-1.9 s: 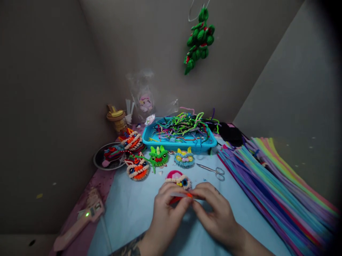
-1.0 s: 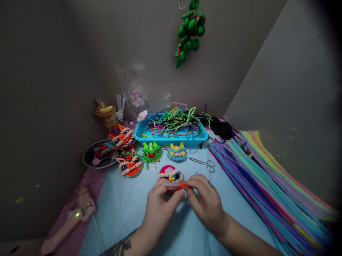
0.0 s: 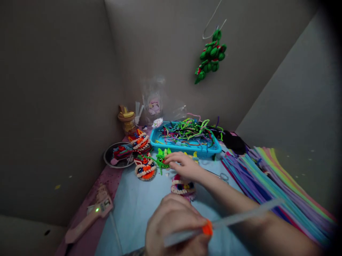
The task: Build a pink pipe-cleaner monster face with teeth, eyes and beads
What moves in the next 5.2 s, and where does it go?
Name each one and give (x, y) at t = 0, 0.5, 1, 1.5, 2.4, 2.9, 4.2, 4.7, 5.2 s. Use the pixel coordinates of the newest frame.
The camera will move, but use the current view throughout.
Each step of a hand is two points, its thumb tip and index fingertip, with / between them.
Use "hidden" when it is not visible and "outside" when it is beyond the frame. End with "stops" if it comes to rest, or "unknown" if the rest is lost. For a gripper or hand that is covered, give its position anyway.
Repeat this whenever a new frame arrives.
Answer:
orange pipe cleaner: (207, 229) (220, 244) (183, 183) (194, 186) (198, 182) (197, 184) (195, 183) stops
translucent glue stick: (224, 223) (229, 237) (200, 181) (187, 186) (192, 181) (191, 181) (188, 182) stops
left hand: (209, 228)/(215, 222) (227, 247)/(233, 242) (181, 185)/(183, 182) (193, 188)/(194, 185) (196, 186)/(198, 185) (195, 187)/(197, 186) (196, 187)/(194, 183) (199, 186)/(196, 184) (196, 184)/(192, 183)
right hand: (171, 162)/(167, 165) (171, 144)/(162, 142) (242, 153)/(237, 150) (198, 188)/(191, 187) (202, 184)/(198, 183) (200, 184)/(199, 185) (200, 185)/(195, 184) (202, 185)/(197, 183) (199, 187)/(195, 182)

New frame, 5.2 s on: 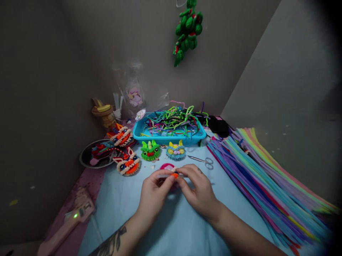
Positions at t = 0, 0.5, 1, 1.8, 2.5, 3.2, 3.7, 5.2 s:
orange pipe cleaner: (175, 176) (177, 175) (179, 173) (176, 176) (176, 174) (175, 174) (174, 175) (156, 172)
translucent glue stick: (168, 175) (171, 174) (172, 174) (169, 174) (169, 172) (167, 173) (166, 173) (180, 168)
left hand: (176, 176)/(174, 174) (173, 178)/(174, 176) (176, 179)/(179, 179) (176, 175)/(177, 179) (177, 176)/(173, 173) (173, 172)/(175, 179) (172, 172)/(172, 176) (159, 172)/(153, 170)
right hand: (180, 177)/(175, 173) (183, 174)/(179, 179) (183, 173)/(180, 174) (183, 176)/(180, 178) (182, 175)/(176, 174) (181, 177)/(177, 174) (181, 177)/(176, 173) (194, 168)/(187, 166)

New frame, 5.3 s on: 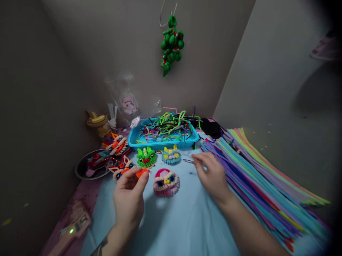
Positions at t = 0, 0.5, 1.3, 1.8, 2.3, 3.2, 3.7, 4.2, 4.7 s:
orange pipe cleaner: (142, 173) (170, 185) (173, 185) (174, 186) (172, 186) (174, 182) stops
left hand: (147, 174)/(141, 171) (170, 187)/(170, 181) (170, 187)/(174, 184) (174, 186)/(171, 186) (174, 189)/(176, 184) (171, 186)/(173, 185) (171, 186)/(172, 183) stops
right hand: (197, 162)/(192, 157) (177, 178)/(173, 176) (174, 183)/(176, 186) (176, 186)/(177, 186) (175, 184)/(174, 187) (174, 184)/(172, 186) (176, 185)/(173, 186) (175, 184)/(171, 181) (176, 183)/(174, 184)

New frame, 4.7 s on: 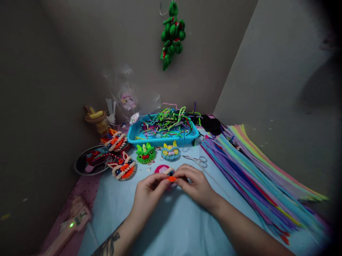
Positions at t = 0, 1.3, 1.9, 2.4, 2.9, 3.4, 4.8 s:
orange pipe cleaner: (172, 179) (174, 183) (167, 186) (168, 187) (167, 186) (166, 186) (169, 190)
pink pipe-cleaner monster face: (165, 171) (165, 171) (164, 179) stops
left hand: (169, 181)/(170, 179) (155, 176)/(155, 170) (162, 190)/(156, 174) (161, 189)/(154, 174) (161, 190)/(155, 176) (163, 189)/(164, 187) (166, 194)/(168, 186)
right hand: (175, 179)/(172, 180) (179, 182)/(176, 184) (173, 184)/(173, 186) (176, 185)/(175, 186) (172, 186)/(171, 186) (172, 185)/(170, 185) (171, 188)/(170, 190)

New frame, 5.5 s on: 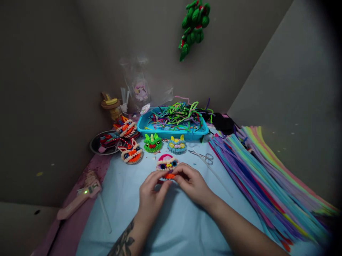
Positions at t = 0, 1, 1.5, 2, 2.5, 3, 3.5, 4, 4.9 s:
left hand: (169, 181)/(169, 172) (169, 182)/(170, 179) (169, 180)/(168, 178) (172, 182)/(167, 173) (163, 180)/(167, 176) (165, 182)/(169, 174) (166, 182)/(170, 173) (161, 176)/(161, 163) (166, 175)/(164, 155)

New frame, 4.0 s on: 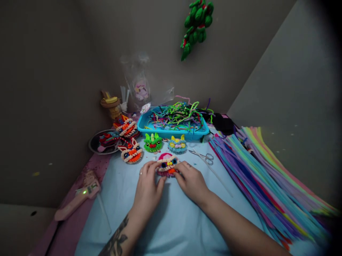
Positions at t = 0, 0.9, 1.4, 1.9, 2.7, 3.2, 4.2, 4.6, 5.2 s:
left hand: (162, 175)/(162, 163) (167, 174)/(165, 154) (164, 175)/(167, 158) (169, 175)/(166, 157) (166, 171)/(167, 159) (168, 172)/(168, 159) stops
right hand: (176, 172)/(173, 170) (173, 173)/(171, 172) (171, 173)/(171, 177) (177, 171)/(174, 170) (175, 170)/(175, 170) (175, 170)/(174, 170) (176, 169)/(175, 171) (181, 171)/(174, 172) (178, 173)/(172, 173)

